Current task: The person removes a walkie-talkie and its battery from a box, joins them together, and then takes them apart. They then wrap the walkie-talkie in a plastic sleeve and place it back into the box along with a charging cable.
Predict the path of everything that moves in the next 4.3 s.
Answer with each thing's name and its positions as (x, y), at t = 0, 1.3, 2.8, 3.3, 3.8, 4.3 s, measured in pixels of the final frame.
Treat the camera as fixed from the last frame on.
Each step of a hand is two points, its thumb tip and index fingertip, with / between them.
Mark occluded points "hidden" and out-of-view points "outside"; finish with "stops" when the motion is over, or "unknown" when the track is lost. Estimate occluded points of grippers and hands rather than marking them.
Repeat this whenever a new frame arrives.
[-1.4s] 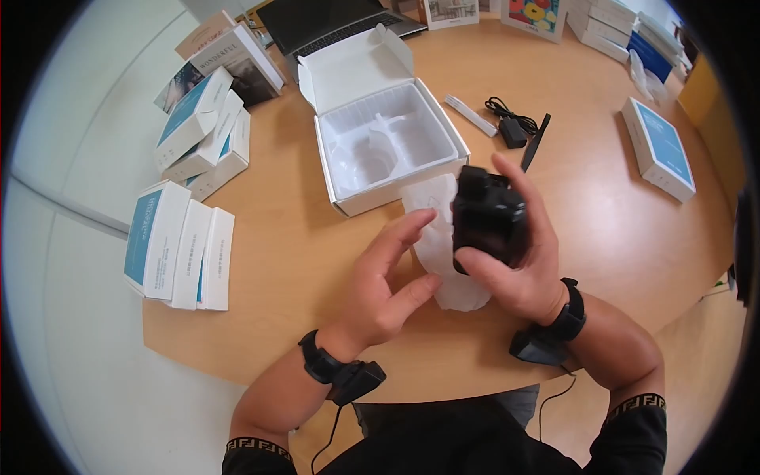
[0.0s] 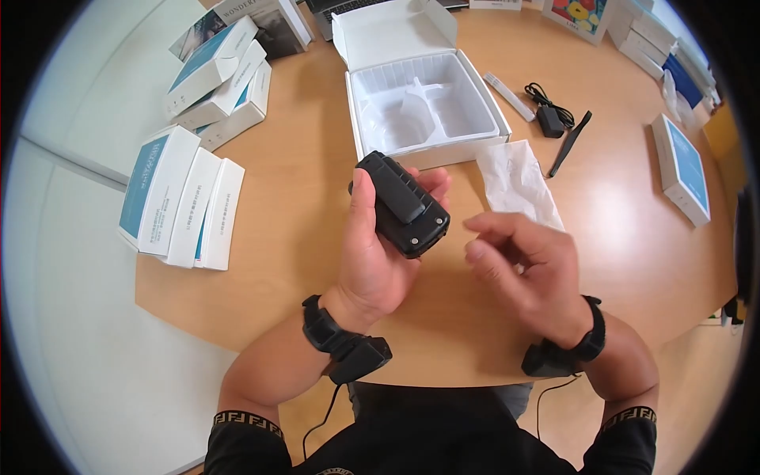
black walkie-talkie body: (400, 204) (410, 209) (402, 215) (402, 217) (401, 214) (420, 213)
black battery pack with belt clip: (400, 196) (408, 200) (399, 215) (400, 219) (418, 233) (445, 232)
left hand: (349, 170)/(416, 170) (359, 165)/(430, 176) (340, 167)/(417, 181) (345, 166)/(415, 180) (391, 189)/(422, 172) (439, 245)/(437, 173)
right hand: (475, 250)/(473, 229) (438, 253)/(410, 244) (427, 264)/(416, 231) (425, 269)/(416, 236) (422, 275)/(415, 233) (428, 266)/(438, 200)

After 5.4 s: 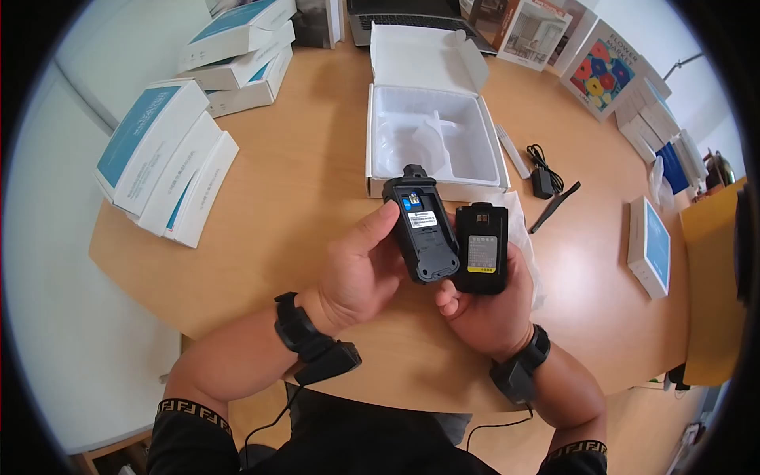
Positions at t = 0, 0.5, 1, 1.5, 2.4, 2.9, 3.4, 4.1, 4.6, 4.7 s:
black walkie-talkie body: (422, 228) (422, 228) (420, 227) (419, 229) (420, 228) (420, 229) (421, 230) (437, 237) stops
black battery pack with belt clip: (481, 248) (477, 249) (478, 247) (476, 246) (476, 248) (472, 251) (474, 250) (458, 259) stops
left hand: (388, 196)/(443, 200) (387, 196)/(433, 192) (384, 195)/(432, 186) (384, 194)/(433, 185) (383, 196)/(435, 187) (390, 205)/(432, 191) (390, 207)/(435, 193) (427, 242)/(450, 199) (422, 241)/(438, 197) (420, 238)/(434, 194)
right hand: (500, 239)/(442, 220) (495, 238)/(443, 220) (497, 236)/(439, 218) (496, 234)/(437, 219) (496, 234)/(438, 220) (503, 237)/(443, 226) (504, 240)/(447, 227) (437, 281)/(458, 213) (452, 274)/(464, 210) (449, 276)/(462, 209)

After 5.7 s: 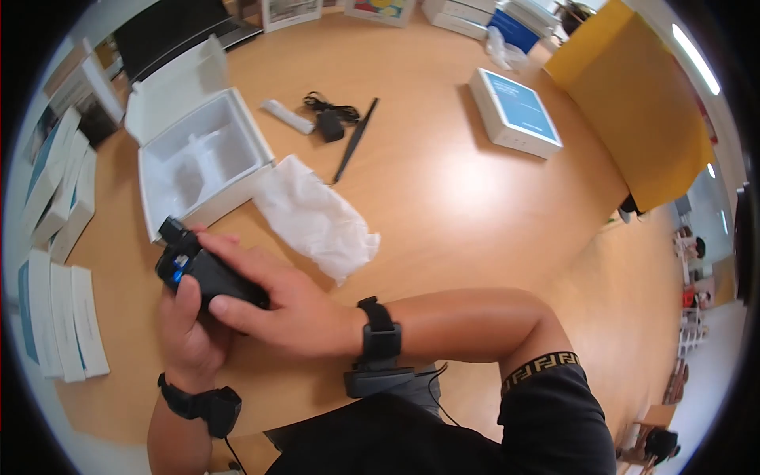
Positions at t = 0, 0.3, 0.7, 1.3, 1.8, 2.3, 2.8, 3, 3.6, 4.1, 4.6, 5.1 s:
black walkie-talkie body: (197, 268) (193, 282) (186, 284) (191, 282) (191, 284) (191, 278) (196, 274) (196, 274) (193, 277) (193, 279) (281, 194) (319, 238)
black battery pack with belt clip: (223, 285) (214, 298) (202, 302) (205, 298) (202, 298) (199, 285) (202, 280) (203, 281) (201, 284) (201, 287) (287, 205) (323, 245)
translucent white plastic sleeve: (315, 217) (315, 217) (315, 217) (315, 217) (315, 217) (315, 217) (315, 217) (315, 217) (315, 217) (315, 217) (315, 217) (309, 246)
left hand: (175, 282)/(202, 228) (175, 291)/(197, 226) (198, 306)/(187, 226) (191, 299)/(197, 233) (168, 286)/(199, 234) (184, 288)/(186, 237) (196, 285)/(193, 231) (192, 277)/(195, 234) (183, 278)/(192, 233) (183, 291)/(204, 239) (189, 283)/(227, 240) (224, 284)/(235, 242)
right hand: (221, 314)/(206, 238) (226, 311)/(208, 239) (221, 318)/(202, 244) (221, 321)/(204, 244) (221, 324)/(208, 254) (223, 311)/(214, 248) (224, 305)/(216, 245) (221, 309)/(214, 250) (219, 308)/(214, 250) (214, 296)/(207, 257) (273, 192)/(276, 173) (310, 252)/(320, 221)

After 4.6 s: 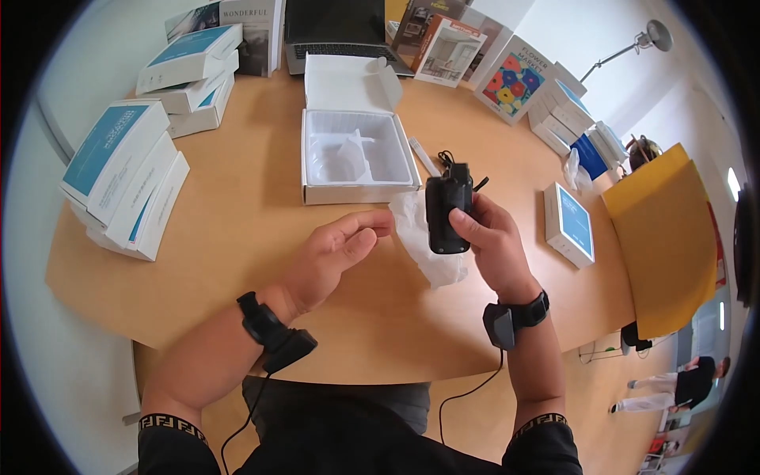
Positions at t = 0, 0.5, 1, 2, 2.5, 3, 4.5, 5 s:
black walkie-talkie body: (449, 213) (440, 252) (403, 263) (486, 219) (463, 231) (416, 235) (400, 261) (390, 256)
black battery pack with belt clip: (449, 221) (440, 258) (402, 269) (481, 217) (460, 229) hidden hidden hidden
translucent white plastic sleeve: (422, 241) (419, 256) (386, 234) (398, 249) (391, 260) (378, 277) (379, 298) (381, 285)
left hand: (369, 231)/(389, 220) (380, 247)/(387, 226) (388, 247)/(405, 242) (391, 250)/(408, 257) (391, 256)/(407, 262) (393, 267)/(402, 255) (389, 258)/(406, 278) (394, 256)/(405, 250)
right hand: (453, 209)/(445, 199) (437, 257)/(439, 243) (409, 268)/(414, 226) (492, 244)/(528, 196) (470, 260)/(500, 194) (427, 239)/(445, 185) (420, 262)/(423, 217) (429, 259)/(419, 214)

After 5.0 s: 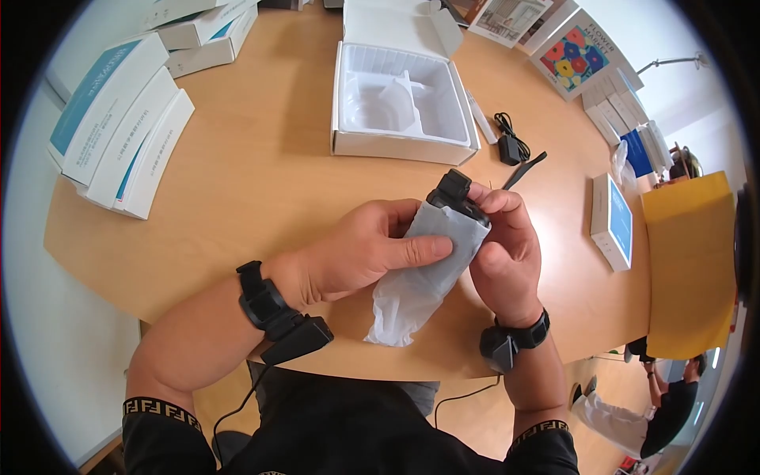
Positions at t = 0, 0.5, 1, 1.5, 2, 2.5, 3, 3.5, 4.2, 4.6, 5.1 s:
black walkie-talkie body: (443, 239) (443, 243) (447, 251) (456, 256) (465, 249) (463, 236) (464, 244) (469, 249) (472, 255) (447, 255) (431, 268)
translucent white plastic sleeve: (424, 272) (429, 267) (437, 268) (438, 271) (453, 260) (447, 252) (451, 256) (460, 257) (460, 265) (443, 251) (441, 250)
left hand: (451, 241)/(458, 230) (438, 220)/(457, 226) (441, 228)/(455, 231) (452, 269)/(456, 252) (445, 233)/(454, 248) (444, 232)/(446, 247) (450, 284)/(454, 245) (452, 286)/(461, 238) (456, 291)/(454, 260) (454, 251)/(450, 236) (452, 259)/(456, 239)
right hand: (496, 254)/(486, 189) (479, 244)/(483, 178) (458, 240)/(467, 182) (493, 212)/(480, 190) (514, 209)/(509, 189) (473, 244)/(480, 171) (502, 201)/(480, 173) (495, 243)/(488, 214) (509, 228)/(487, 213) (489, 222)/(444, 216) (457, 243)/(446, 228)

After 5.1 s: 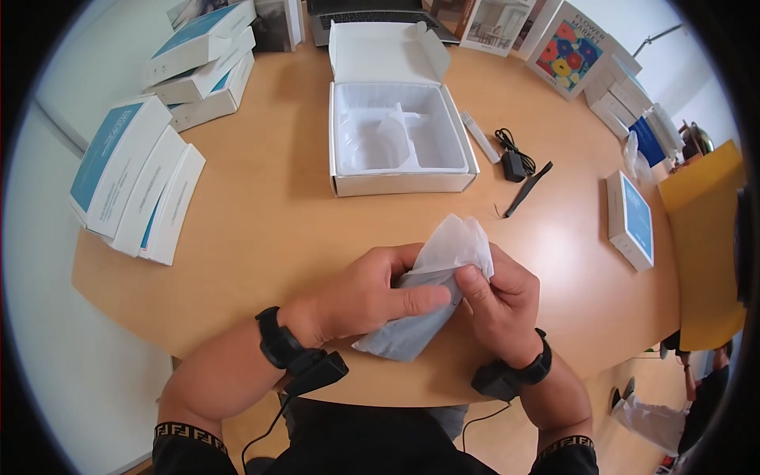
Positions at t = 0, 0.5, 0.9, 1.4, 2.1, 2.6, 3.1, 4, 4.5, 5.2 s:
black walkie-talkie body: (420, 306) (470, 295) (455, 283) (407, 276) (416, 150) (407, 154) stops
translucent white plastic sleeve: (429, 289) (479, 277) (456, 280) (407, 276) (416, 150) (407, 154) stops
black charger with bundled cable: (513, 159) (513, 159) (513, 159) (513, 159) (513, 159) (513, 159) (510, 155) (485, 134) (497, 134) (486, 133)
left hand: (448, 293)/(457, 270) (453, 333)/(467, 279) (450, 307)/(445, 229) (445, 280)/(443, 233) (363, 206)/(346, 180) (376, 212)/(356, 169) (393, 236)/(381, 184) stops
right hand: (455, 275)/(444, 261) (501, 238)/(506, 223) (471, 252)/(461, 235) (454, 264)/(456, 212) (445, 121)/(449, 115) (513, 130)/(515, 116) (502, 168)/(513, 137) (474, 147)/(483, 123) (497, 142)/(497, 124) (475, 139)/(479, 118)

